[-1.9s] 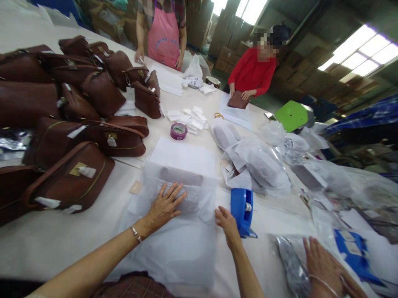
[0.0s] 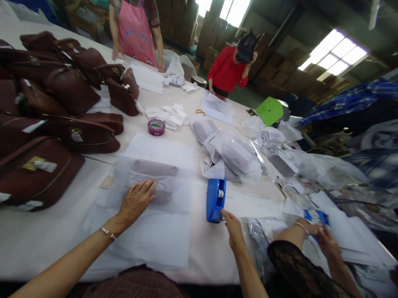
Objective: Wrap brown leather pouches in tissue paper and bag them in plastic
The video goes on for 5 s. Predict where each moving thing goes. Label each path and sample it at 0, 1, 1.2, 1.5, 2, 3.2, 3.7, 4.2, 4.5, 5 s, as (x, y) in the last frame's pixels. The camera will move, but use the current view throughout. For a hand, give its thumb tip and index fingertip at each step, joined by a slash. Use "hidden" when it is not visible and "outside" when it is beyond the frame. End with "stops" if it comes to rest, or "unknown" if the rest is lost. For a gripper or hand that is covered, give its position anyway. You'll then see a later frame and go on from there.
strip of clear tape: (223, 219) (222, 227) (212, 225) (161, 187) (157, 186) hidden hidden hidden hidden hidden
strip of clear tape: hidden hidden hidden hidden hidden (220, 208) (217, 231) (173, 205) (132, 188) (132, 180)
left hand: (150, 192)/(156, 184) (152, 194)/(158, 186) (154, 195)/(158, 185) (155, 194)/(157, 185) (154, 194)/(157, 186) (147, 193)/(151, 188) (146, 193)/(151, 188) (144, 198)/(149, 189) (144, 200)/(149, 189) (141, 199)/(146, 190)
right hand: (221, 209)/(219, 211) (222, 230)/(222, 235) (211, 226)/(213, 232) (164, 189)/(165, 190) (159, 183)/(157, 176) (222, 207)/(221, 210) (221, 231)/(221, 233) (164, 201)/(171, 205) (134, 186)/(136, 187) (135, 178)/(132, 180)

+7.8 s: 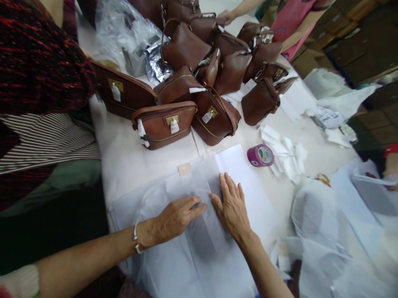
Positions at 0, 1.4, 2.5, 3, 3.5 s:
stack of translucent white sheets: (165, 261) (165, 261) (155, 256) (161, 247) (175, 277)
left hand: (193, 211)/(205, 210) (143, 205)/(152, 184) (143, 224)/(161, 206) (152, 251)/(170, 260) unknown
right hand: (211, 194)/(221, 174) outside outside outside outside

